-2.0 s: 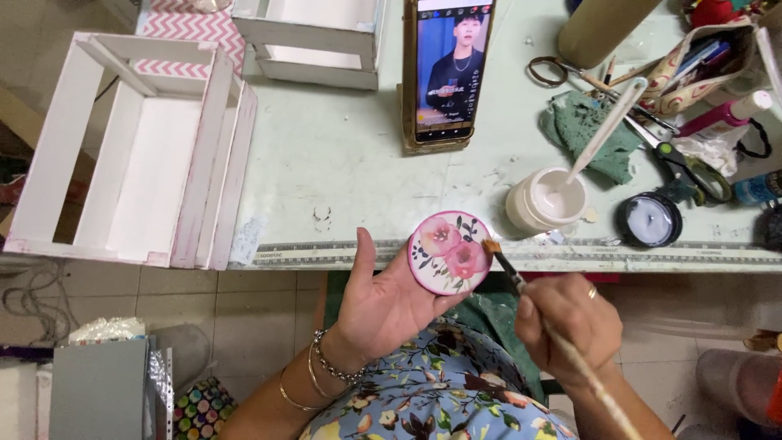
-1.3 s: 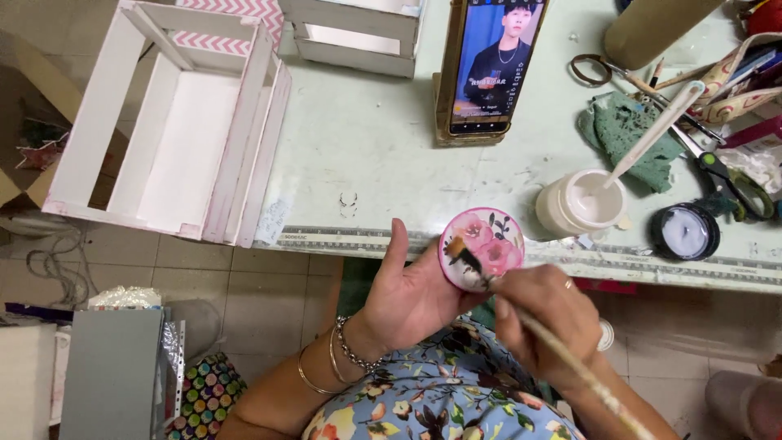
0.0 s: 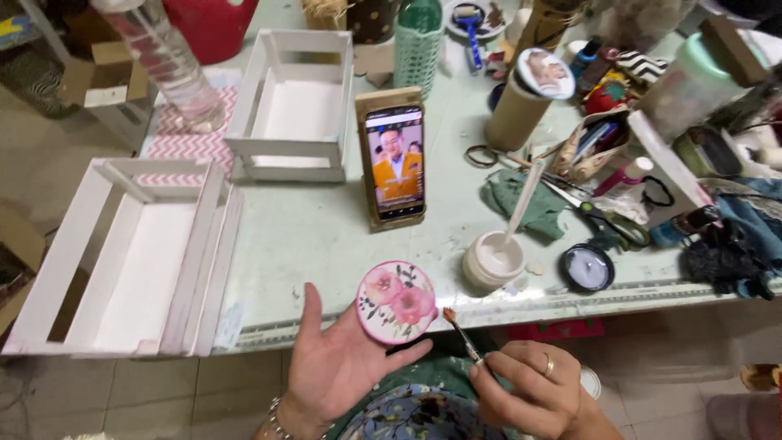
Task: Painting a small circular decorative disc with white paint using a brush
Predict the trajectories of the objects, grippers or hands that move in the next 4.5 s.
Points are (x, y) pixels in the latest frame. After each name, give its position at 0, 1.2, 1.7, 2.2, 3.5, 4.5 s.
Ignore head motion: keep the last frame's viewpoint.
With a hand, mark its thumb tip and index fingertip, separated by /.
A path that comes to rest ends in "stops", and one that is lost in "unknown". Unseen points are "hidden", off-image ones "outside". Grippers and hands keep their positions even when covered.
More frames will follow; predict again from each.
round disc with pink flowers: (396, 302) hidden (286, 329) (205, 360) (219, 166) (227, 171)
long-handled paintbrush: (474, 356) outside hidden hidden (301, 201) (601, 97)
tall brown bottle with rubber bands: (547, 24) (529, 30) hidden hidden (269, 231) (269, 226)
right hand: (479, 390)/(477, 374) outside unknown

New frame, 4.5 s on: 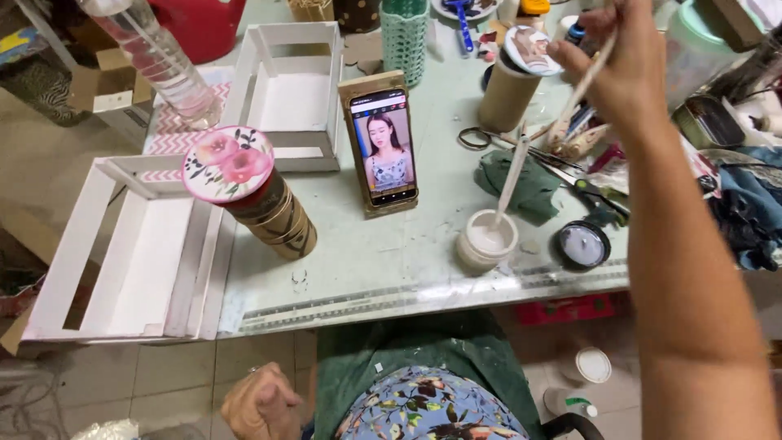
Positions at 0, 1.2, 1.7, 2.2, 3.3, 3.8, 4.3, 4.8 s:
long-handled paintbrush: (589, 76) (458, 333) (509, 372) (512, 380) (566, 364) (546, 182) (536, 231) (523, 219)
round disc with monkey picture: (534, 50) (416, 290) (385, 310) (385, 321) (383, 323) (355, 293) (358, 296) (361, 295)
white plastic stirring stick: (511, 183) (511, 183) (511, 183) (511, 183) (511, 183) (508, 187) (504, 206) (506, 213)
left hand: (267, 401)/(296, 407) (412, 321)/(399, 284) (380, 327)/(364, 327) (376, 339)/(364, 344) (386, 329)/(376, 321) (358, 292)/(342, 289) stops
right hand: (550, 49)/(599, 20) (411, 338)/(451, 319) (479, 350)/(479, 339) (472, 366)/(468, 355) (506, 319)/(504, 318) (505, 164)/(541, 156) (504, 200)/(531, 184) (508, 190)/(524, 187)

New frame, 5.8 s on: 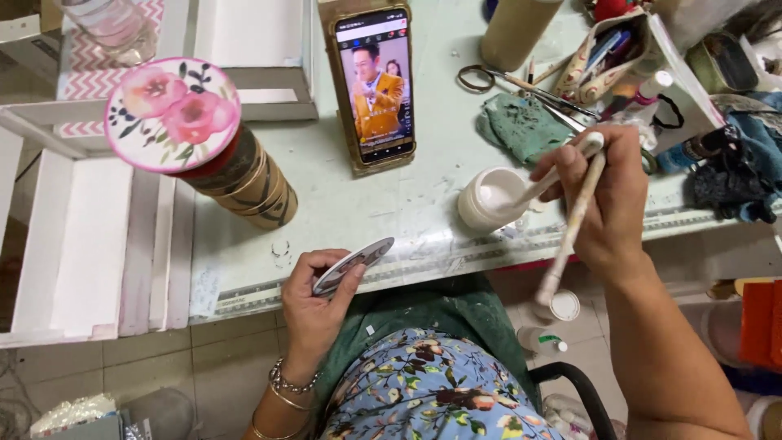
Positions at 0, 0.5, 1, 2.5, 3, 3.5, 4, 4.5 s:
long-handled paintbrush: (589, 189) (582, 186) (574, 213) (699, 228) (651, 194) (651, 193) (661, 206) (614, 268)
white plastic stirring stick: (552, 176) (560, 168) (540, 185) (511, 126) stops
left hand: (361, 270)/(344, 263) (361, 271)/(345, 264) (360, 270)/(345, 265) (363, 270)/(350, 265) (362, 269)/(348, 265) (362, 269)/(348, 266) (360, 263)/(347, 259) (374, 272)/(363, 264)
right hand: (568, 150)/(580, 150) (568, 153)/(584, 153) (552, 169)/(561, 164) (636, 171)/(633, 153) (545, 178)/(539, 183) (549, 177)/(542, 182) (637, 181)/(625, 194) (569, 249)/(568, 244)

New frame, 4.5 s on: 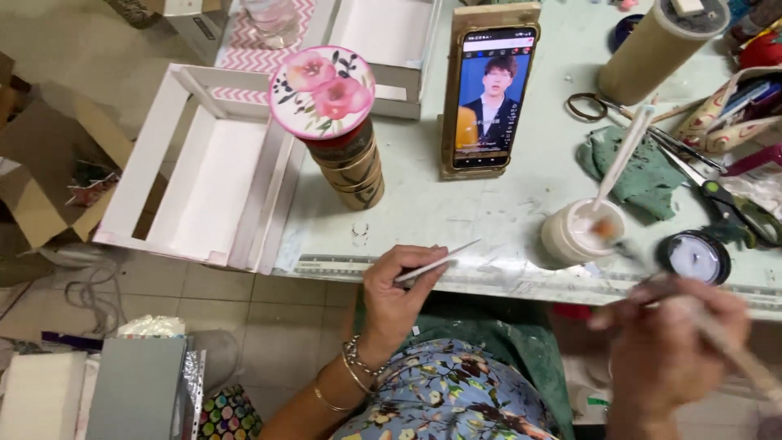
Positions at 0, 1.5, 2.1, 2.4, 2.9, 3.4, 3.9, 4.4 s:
long-handled paintbrush: (715, 330) (565, 355) (540, 364) (515, 371) (505, 372) stops
left hand: (448, 269)/(440, 257) (455, 283)/(448, 274) (457, 281)/(451, 267) (451, 287)/(450, 266) (452, 277)/(440, 265) (448, 297)/(447, 264) (455, 293)/(454, 263) (438, 275)/(457, 254)
right hand: (663, 297)/(663, 292) (532, 343)/(542, 326) (512, 346)/(516, 331) (493, 359)/(494, 345) (489, 357)/(493, 342) (493, 360)/(494, 346) (492, 363)/(497, 348) (494, 359)/(501, 342)

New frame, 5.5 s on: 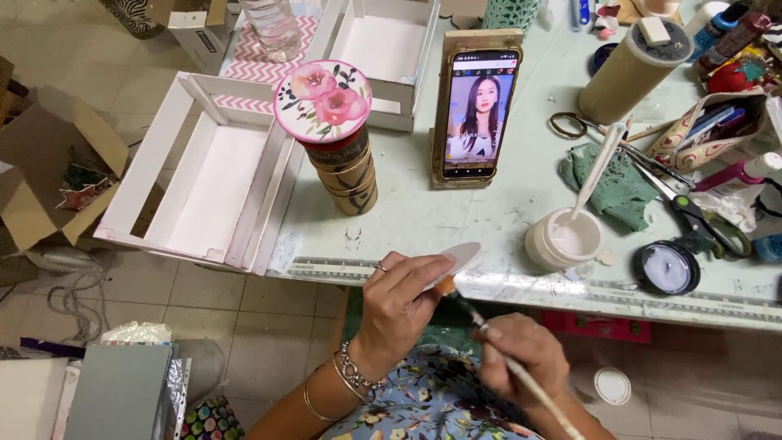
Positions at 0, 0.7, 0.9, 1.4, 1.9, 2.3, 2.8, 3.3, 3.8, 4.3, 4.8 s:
long-handled paintbrush: (516, 368) (541, 355) (516, 373) (538, 358) (592, 350) (553, 379) (584, 351) (572, 353) (583, 351) (592, 343) (556, 355)
round disc with monkey picture: (450, 265) (445, 271) (445, 271) (443, 272) (437, 277) (426, 264) (436, 271) (436, 271) (438, 272) (433, 271) (431, 266)
left hand: (437, 276)/(450, 260) (448, 281)/(450, 264) (433, 280)/(449, 264) (444, 281)/(448, 262) (446, 279)/(444, 259) (431, 263)/(430, 241) (442, 281)/(419, 263) (445, 288)/(418, 267) (445, 289)/(419, 272) (442, 282)/(422, 267) (443, 277)/(437, 264)
right hand: (492, 345)/(496, 332) (514, 329)/(519, 321) (491, 351)/(494, 336) (507, 335)/(510, 322) (548, 313)/(553, 303) (523, 353)/(521, 344) (542, 314)/(550, 306) (531, 321)/(540, 313) (533, 312)/(536, 302) (540, 300)/(543, 293) (516, 320)/(517, 306)

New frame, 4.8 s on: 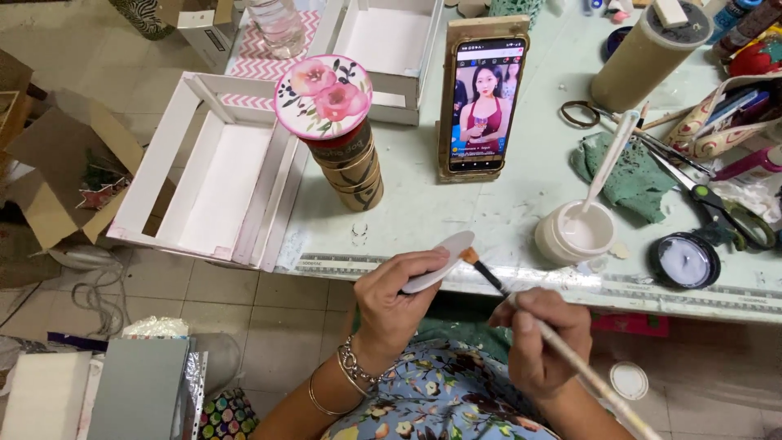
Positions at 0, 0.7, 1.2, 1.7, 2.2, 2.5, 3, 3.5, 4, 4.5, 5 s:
long-handled paintbrush: (566, 352) (540, 371) (563, 355) (556, 359) (567, 360) (561, 364) (549, 381) (559, 374) (588, 379) outside outside
round disc with monkey picture: (437, 262) (442, 263) (446, 271) (448, 270) (449, 271) (448, 273) (448, 273) (452, 273) (447, 277) stops
left hand: (450, 273)/(443, 259) (456, 284)/(449, 261) (457, 275)/(459, 255) (452, 276)/(461, 255) (452, 281)/(457, 258) (453, 282)/(457, 261) (440, 284)/(456, 267) (464, 292)/(459, 272) (457, 290)/(455, 272) (456, 289)/(451, 272) (460, 284)/(455, 267)
right hand: (524, 316)/(525, 302) (506, 349)/(501, 342) (528, 321)/(529, 307) (523, 326)/(528, 317) (534, 333)/(532, 318) (528, 342)/(528, 330) (523, 354)/(522, 346) (523, 348)/(520, 340) (552, 346)/(551, 332) (672, 243)/(668, 246) (664, 225)/(663, 229)

